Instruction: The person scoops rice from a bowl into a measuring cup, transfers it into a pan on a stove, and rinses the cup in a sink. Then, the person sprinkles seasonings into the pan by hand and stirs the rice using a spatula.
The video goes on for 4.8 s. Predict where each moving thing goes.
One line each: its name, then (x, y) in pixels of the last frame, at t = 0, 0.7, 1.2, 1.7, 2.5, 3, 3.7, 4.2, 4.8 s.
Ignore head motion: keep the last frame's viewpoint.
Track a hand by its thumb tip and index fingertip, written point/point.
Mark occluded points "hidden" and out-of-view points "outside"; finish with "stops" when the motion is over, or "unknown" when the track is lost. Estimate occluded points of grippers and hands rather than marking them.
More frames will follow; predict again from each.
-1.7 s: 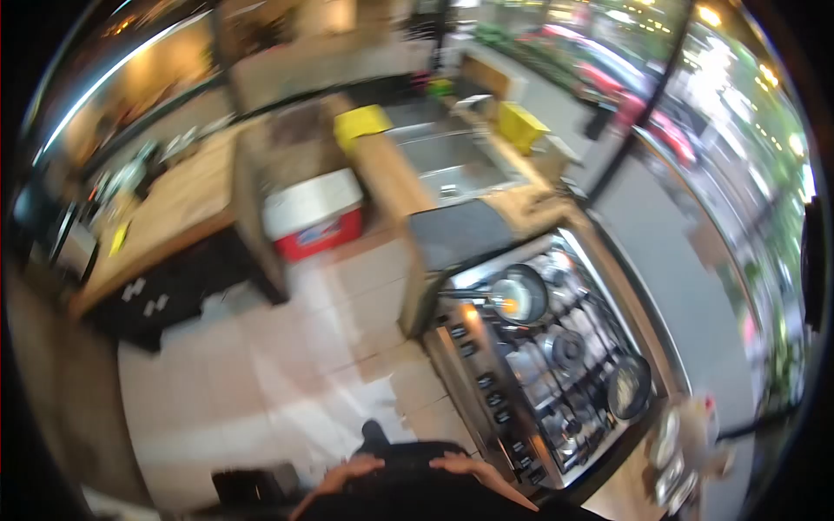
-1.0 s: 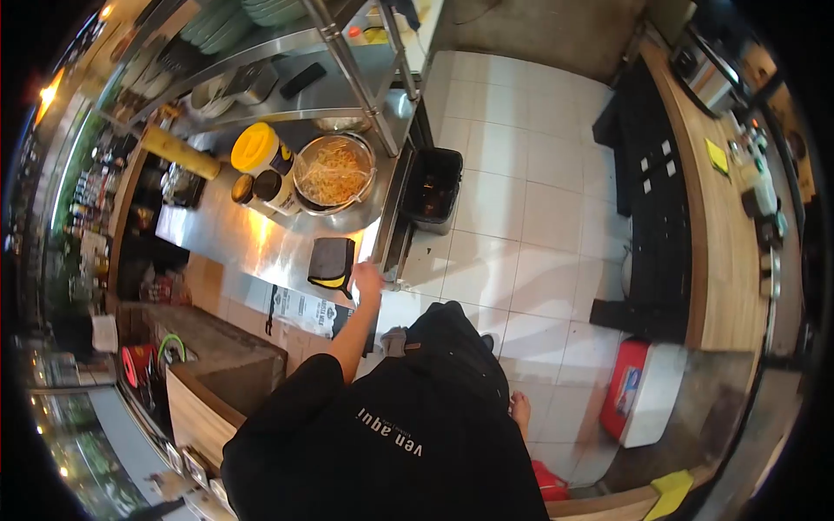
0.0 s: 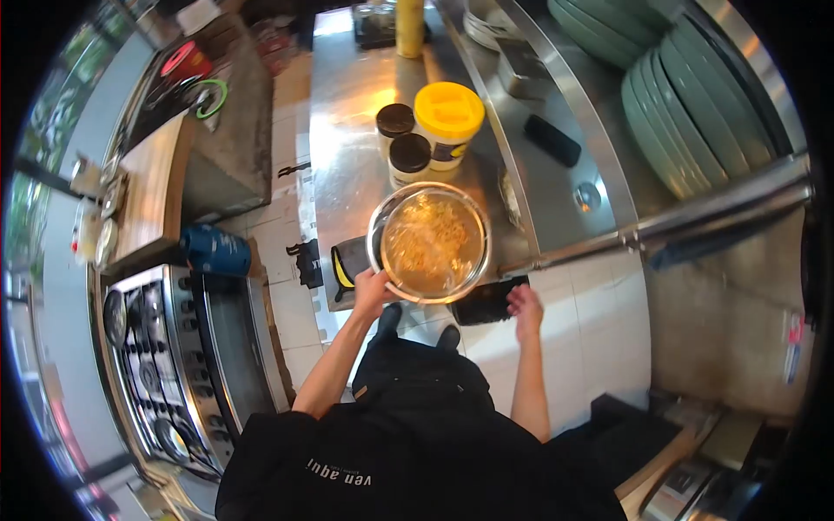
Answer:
steel bowl of brown shredded food: (430, 242) (341, 92) (384, 65) stops
large steel bowl of rice: (512, 202) (514, 191) (515, 201) (465, 197) (435, 218) stops
pink measuring cup: hidden hidden hidden (492, 222) (483, 253) (490, 270) (467, 287) (475, 288) (449, 305)
clear plastic wrap: hidden hidden (519, 204) (468, 197) (440, 212) (440, 212) (438, 217) (436, 219) (439, 213)
left hand: (392, 270)/(395, 268) (309, 124)/(310, 124) (340, 147)/(342, 152) (377, 137)/(392, 154) (407, 166)/(417, 178) (379, 203)/(386, 211) (405, 263)/(408, 265) (401, 264)/(407, 264) (394, 218)/(401, 226)
right hand: (524, 287)/(521, 285) (514, 206)/(509, 212) (496, 213)/(498, 212) (426, 228)/(425, 232) (493, 263)/(491, 260) (469, 270)/(472, 270) (434, 274)/(447, 286) (436, 278)/(449, 288) (433, 272)/(433, 277)

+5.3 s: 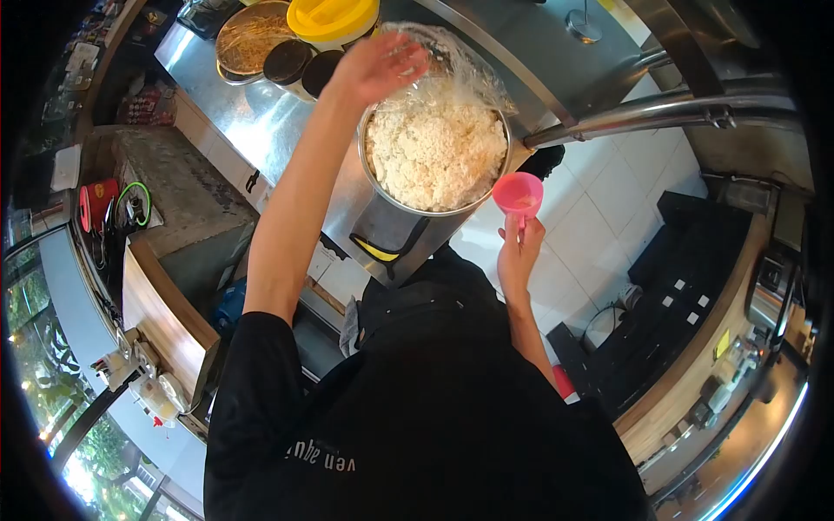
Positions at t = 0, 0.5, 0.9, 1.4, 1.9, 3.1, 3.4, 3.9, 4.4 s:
pink measuring cup: (517, 194) (493, 181) (493, 182) (489, 180) (469, 161) (423, 144) (428, 133) (477, 158) (461, 155)
clear plastic wrap: (450, 72) (434, 113) (431, 109) (427, 106) (419, 98) (415, 96) (420, 94) (430, 95) (423, 90)
left hand: (395, 36)/(406, 42) (390, 138)/(395, 121) (396, 134)/(387, 103) (377, 110)/(395, 94) (392, 108)/(409, 92) (395, 121)/(410, 117) (377, 104)/(388, 113) (411, 106)/(423, 100) (413, 104)/(434, 105)
right hand: (511, 216)/(518, 208) (486, 192)/(500, 197) (493, 191)/(506, 198) (485, 185)/(501, 196) (458, 160)/(478, 176) (419, 132)/(421, 151) (424, 125)/(430, 140) (461, 162)/(477, 176) (450, 145)/(466, 161)

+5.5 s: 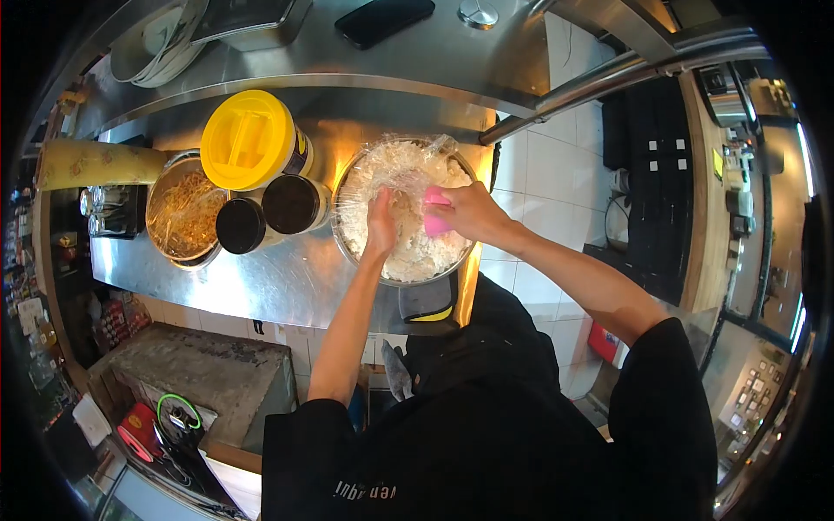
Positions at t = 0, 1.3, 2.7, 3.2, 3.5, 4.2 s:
pink measuring cup: (437, 211) (428, 222) (422, 221) (428, 246) (452, 255) (462, 259)
clear plastic wrap: (395, 175) (410, 182) (405, 193) (413, 207) (408, 218) (397, 278)
left hand: (383, 187)/(403, 180) (412, 206)/(414, 184) (405, 234)/(408, 218) (385, 274)/(401, 248) (366, 312)/(375, 296) (337, 349)/(317, 332)
right hand: (431, 210)/(434, 203) (422, 217)/(422, 224) (423, 227)/(428, 226) (459, 238)/(465, 244) (476, 243)/(477, 254) (497, 261)/(467, 254)

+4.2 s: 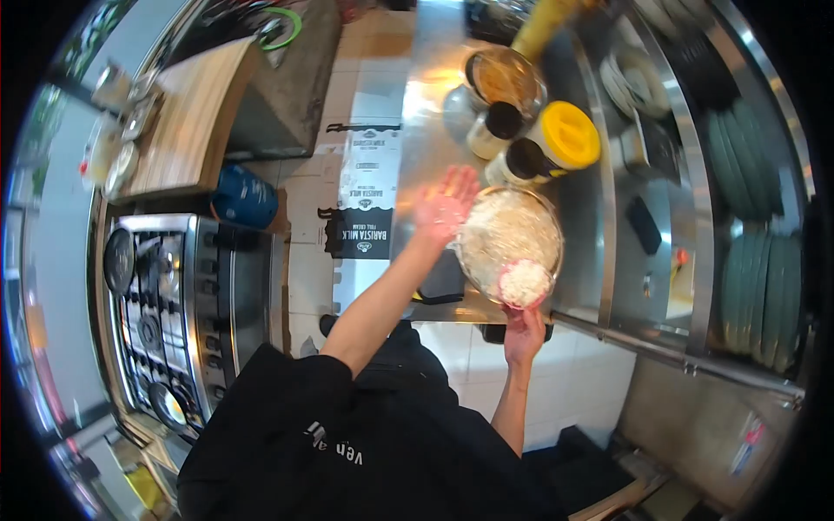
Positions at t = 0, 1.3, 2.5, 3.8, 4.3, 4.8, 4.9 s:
pink measuring cup: (524, 284) (97, 268) (92, 239) (121, 271) (117, 270) (121, 281) (125, 282)
larger black frying pan: (119, 259) (119, 259) (119, 259) (127, 269) stops
left hand: (425, 183)/(454, 168) (86, 305)/(85, 294) (87, 277)/(90, 278) (139, 265)/(146, 268) stops
right hand: (528, 310)/(524, 289) (100, 271)/(109, 271) (95, 240)/(103, 237) (119, 267)/(123, 258) (112, 267)/(119, 260) (119, 277)/(122, 269) (121, 279)/(126, 270)

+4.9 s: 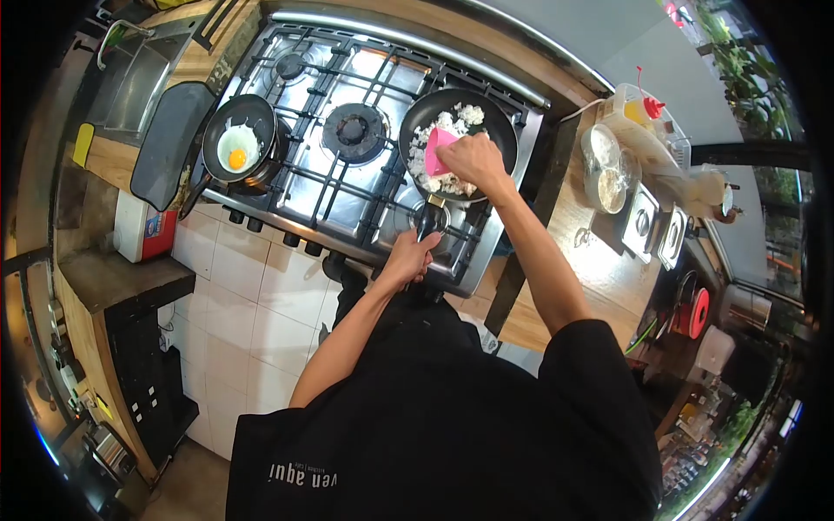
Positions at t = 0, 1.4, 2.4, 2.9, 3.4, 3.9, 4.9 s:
pink measuring cup: (440, 152) (513, 145) (494, 184) (436, 142) (458, 195) (462, 160) (394, 198)
larger black frying pan: (457, 145) (445, 162) (440, 180) (434, 185) (433, 180) (389, 152) (338, 128)
left hand: (437, 235)/(431, 246) (417, 252)/(409, 269) (400, 277)/(392, 294) (398, 272)/(391, 286) (398, 267)/(390, 281) (360, 244)/(356, 260) (288, 253)/(291, 269)
right hand: (447, 151)/(457, 159) (533, 162)/(524, 178) (498, 195)/(501, 195) (443, 135)/(454, 143) (467, 190)/(473, 196) (490, 168)/(481, 183) (409, 223)/(395, 224)

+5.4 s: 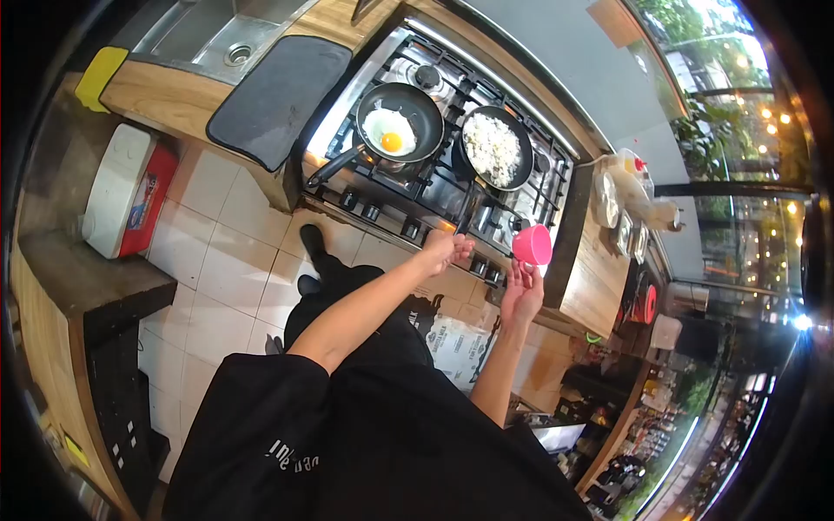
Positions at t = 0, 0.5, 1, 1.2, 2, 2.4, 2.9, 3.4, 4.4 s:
pink measuring cup: (532, 245) (509, 247) (513, 252) (506, 228) (502, 223) (514, 241) (511, 115) (252, 22) (221, 36)
left hand: (461, 233)/(464, 238) (448, 229)/(459, 239) (451, 232)/(455, 241) (456, 233)/(459, 240) (458, 239)/(458, 244) (399, 231)/(401, 241) unknown
right hand: (539, 269)/(528, 266) (514, 272)/(502, 267) (509, 270)/(496, 263) (499, 247)/(489, 242) (495, 242)/(484, 240) (505, 260)/(493, 252) (502, 143)/(484, 142) (241, 35)/(231, 45) (199, 54)/(190, 60)

